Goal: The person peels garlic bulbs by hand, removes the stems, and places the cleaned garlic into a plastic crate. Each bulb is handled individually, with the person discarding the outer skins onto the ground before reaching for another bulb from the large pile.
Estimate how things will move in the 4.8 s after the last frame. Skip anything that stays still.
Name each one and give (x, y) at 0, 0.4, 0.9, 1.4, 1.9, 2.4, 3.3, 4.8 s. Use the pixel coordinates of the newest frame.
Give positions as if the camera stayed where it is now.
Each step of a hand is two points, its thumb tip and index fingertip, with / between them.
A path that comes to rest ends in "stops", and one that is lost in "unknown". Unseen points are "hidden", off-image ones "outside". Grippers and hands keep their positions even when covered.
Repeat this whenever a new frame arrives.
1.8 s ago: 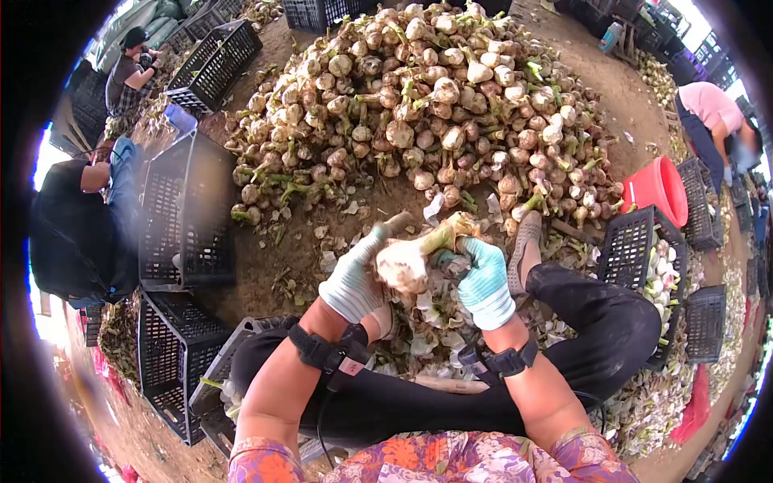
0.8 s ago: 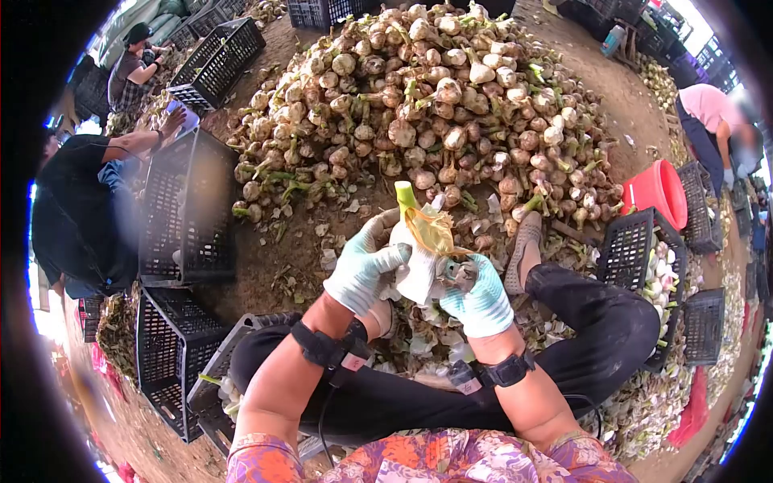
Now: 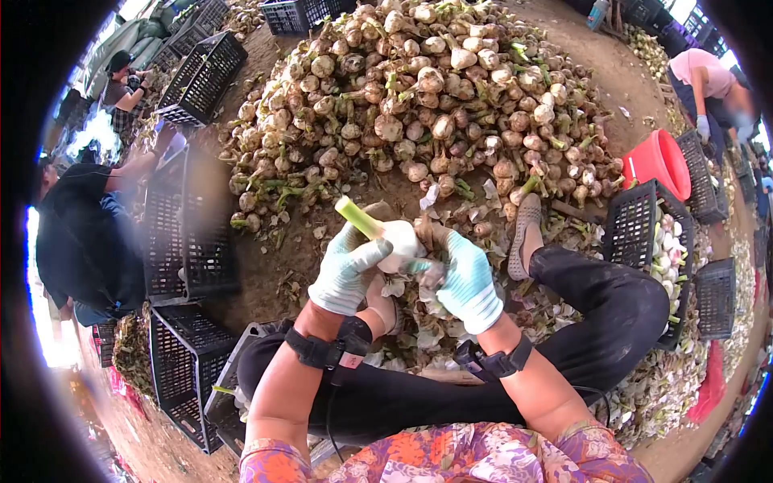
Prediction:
garlic bulb with stem: (397, 245) (363, 254) (376, 253) (169, 197) hidden hidden hidden hidden
garlic bulb with stem: (505, 170) (505, 170) (505, 170) (505, 170) (496, 156) (383, 229) (381, 251) (395, 256)
left hand: (385, 241)/(392, 214) (331, 217)/(368, 219) (348, 214)/(374, 220) (158, 236)/(177, 200) (368, 208)/(378, 217) (400, 257)/(376, 215) (370, 224)/(403, 218) (380, 247)/(395, 218)
right hand: (417, 264)/(418, 235) (435, 257)/(430, 248) (420, 253)/(416, 247) (458, 241)/(457, 240) (494, 171)/(506, 163) (407, 231)/(404, 231) (435, 247)/(420, 234) (471, 247)/(467, 221)

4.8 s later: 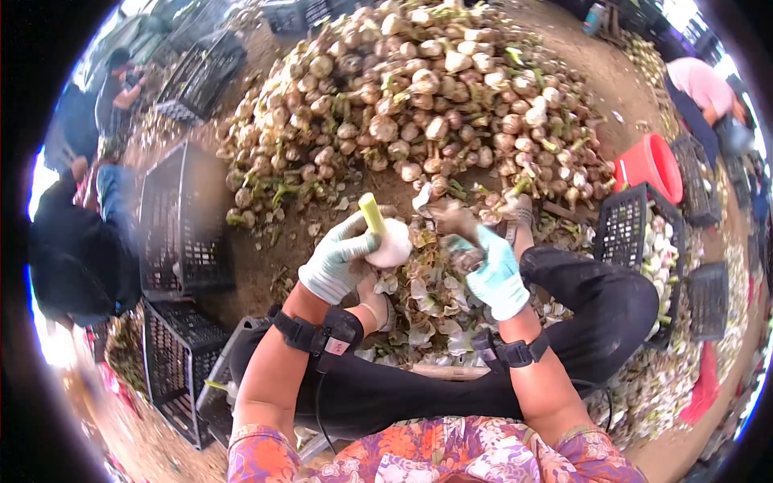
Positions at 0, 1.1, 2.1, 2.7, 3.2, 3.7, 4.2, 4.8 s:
garlic bulb with stem: (388, 244) (510, 295) (347, 236) hidden hidden hidden hidden hidden
garlic bulb with stem: hidden hidden hidden (495, 201) (396, 260) (445, 306) (468, 284) (490, 271)
left hand: (374, 238)/(389, 212) (455, 262)/(463, 257) (280, 211)/(318, 206) (353, 216)/(360, 218) (409, 278)/(396, 232) (446, 320)/(448, 274) (458, 259)/(465, 250) (491, 279)/(479, 249)
right hand: (462, 241)/(457, 216) (502, 272)/(495, 253) (406, 323)/(401, 315) (499, 209)/(501, 210) (414, 244)/(415, 255) (473, 289)/(466, 277) (510, 278)/(505, 256) (513, 272)/(517, 261)

